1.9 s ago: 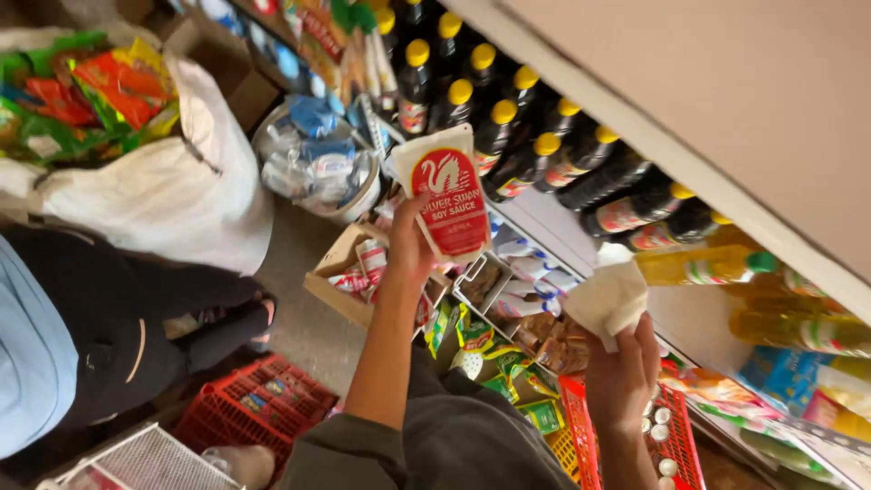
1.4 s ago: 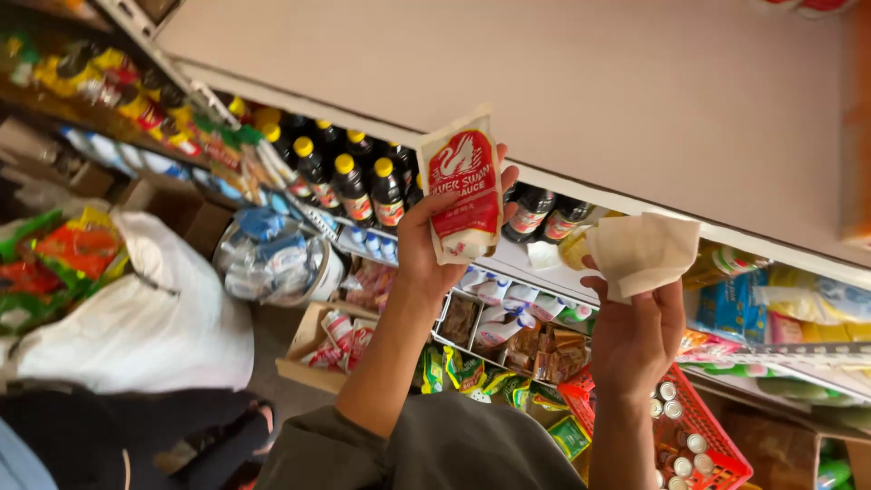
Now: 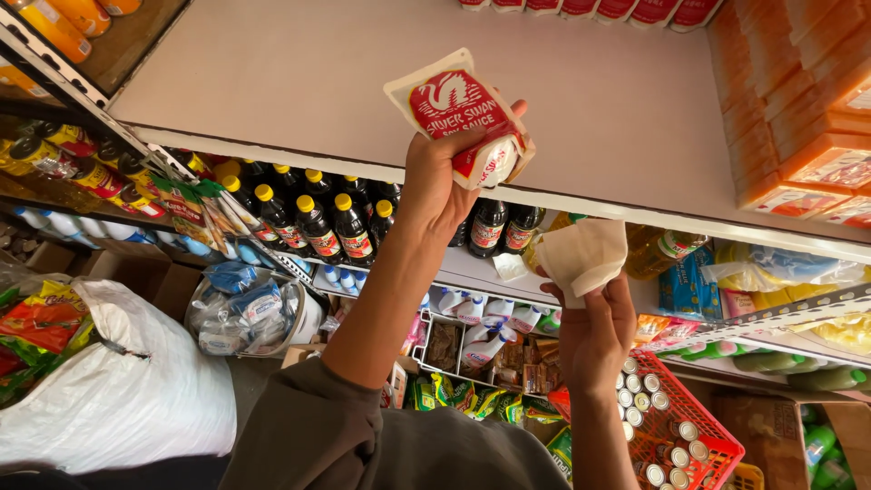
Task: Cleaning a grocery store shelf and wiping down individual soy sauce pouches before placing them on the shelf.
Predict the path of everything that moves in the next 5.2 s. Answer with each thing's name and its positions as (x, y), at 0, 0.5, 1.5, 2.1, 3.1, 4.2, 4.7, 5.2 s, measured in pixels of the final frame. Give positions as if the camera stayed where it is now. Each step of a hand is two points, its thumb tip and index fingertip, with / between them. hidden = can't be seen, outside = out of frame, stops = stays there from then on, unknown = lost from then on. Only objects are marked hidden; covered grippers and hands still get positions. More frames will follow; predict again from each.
red and white soy sauce pouch: (460, 118) (451, 122) (426, 127) (452, 139) (328, 204) (230, 445) outside (226, 396)
white wiping cloth: (582, 257) (580, 259) (547, 234) (480, 256) (408, 294) (303, 386) (298, 393) (310, 380)
left hand: (486, 129)/(484, 94) (472, 127)/(464, 96) (436, 122)/(441, 86) (481, 142)/(463, 103) (330, 210)/(316, 180) (245, 439)/(217, 445) outside (243, 390)/(194, 380)
right hand: (593, 289)/(592, 256) (593, 291)/(589, 264) (562, 260)/(552, 247) (501, 266)/(486, 236) (424, 292)/(399, 258) (319, 392)/(299, 382) (317, 391)/(299, 383) (317, 377)/(295, 360)

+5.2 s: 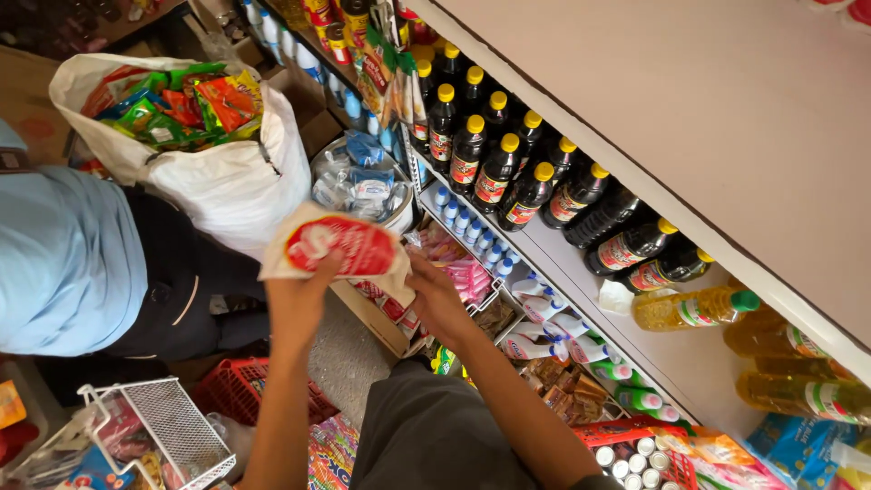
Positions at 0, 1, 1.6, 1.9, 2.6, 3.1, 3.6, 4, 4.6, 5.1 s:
red and white soy sauce pouch: (335, 246) outside hidden hidden hidden hidden hidden outside stops
white wiping cloth: (395, 276) (489, 231) (514, 250) (507, 281) (482, 323) (495, 300) (520, 254) (662, 243) (726, 244) (636, 247)
red and white soy sauce pouch: hidden (408, 297) (408, 297) (408, 297) (408, 297) (407, 293) (520, 263) (588, 282) (620, 278) (653, 244)
left hand: (349, 251)/(319, 218) outside (376, 136)/(369, 122) (397, 288)/(398, 283) (405, 305)/(409, 303) (406, 294)/(403, 288) (489, 260)/(512, 242) (586, 270)/(614, 266) (622, 268)/(650, 258) (610, 202)/(684, 243)
right hand: (402, 278)/(392, 252) (501, 245)/(493, 224) (518, 262)/(517, 243) (506, 293)/(510, 269) (483, 334)/(493, 318) (498, 310)/(499, 291) (534, 295)/(539, 249) (592, 288)/(669, 230) (625, 294)/(723, 235) (561, 284)/(642, 216)

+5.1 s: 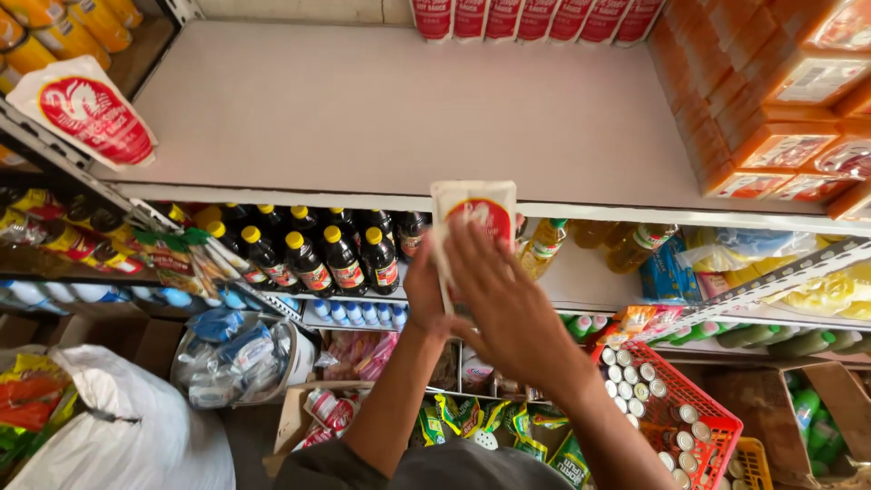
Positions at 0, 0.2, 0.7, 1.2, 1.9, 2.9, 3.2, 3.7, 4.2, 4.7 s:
white wiping cloth: (456, 265) (445, 279) (452, 260) (474, 236) (453, 200) (511, 296) (499, 289) (474, 275) (450, 294) (455, 227)
red and white soy sauce pouch: (475, 245) (465, 241) (438, 220) (461, 227) (483, 249) (480, 233) (502, 242) (447, 220) (449, 246) (436, 244)
left hand: (426, 241)/(490, 231) (408, 222)/(484, 206) (430, 209)/(454, 185) (450, 218)/(467, 205) (434, 212)/(476, 192) (454, 200)/(467, 194) (477, 205)/(476, 188) (457, 241)/(419, 185) (425, 248)/(473, 216) (427, 256)/(436, 235)
right hand: (435, 327)/(442, 245) (428, 325)/(432, 244) (444, 324)/(439, 255) (473, 284)/(476, 214) (456, 250)/(443, 195) (519, 283)/(499, 258) (526, 290)/(496, 271) (473, 325)/(470, 275) (442, 366)/(428, 280) (444, 288)/(444, 212)

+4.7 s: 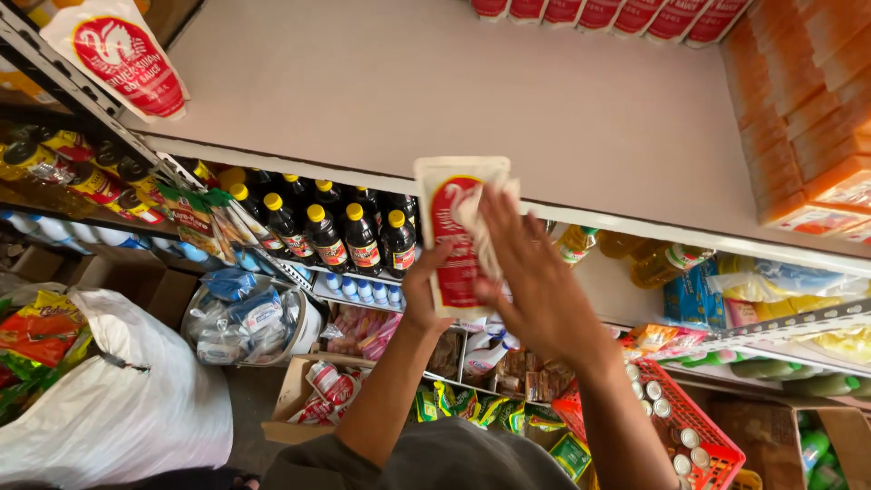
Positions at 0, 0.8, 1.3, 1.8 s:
white wiping cloth: (490, 225) (452, 273) (496, 248) (504, 172)
red and white soy sauce pouch: (463, 235) (450, 222) (434, 182) outside
left hand: (452, 248)/(463, 226) (441, 216)/(481, 186) (433, 177)/(430, 147) outside
right hand: (470, 287)/(480, 206) (471, 315)/(452, 275) (518, 248)/(503, 249) (521, 175)/(516, 149)

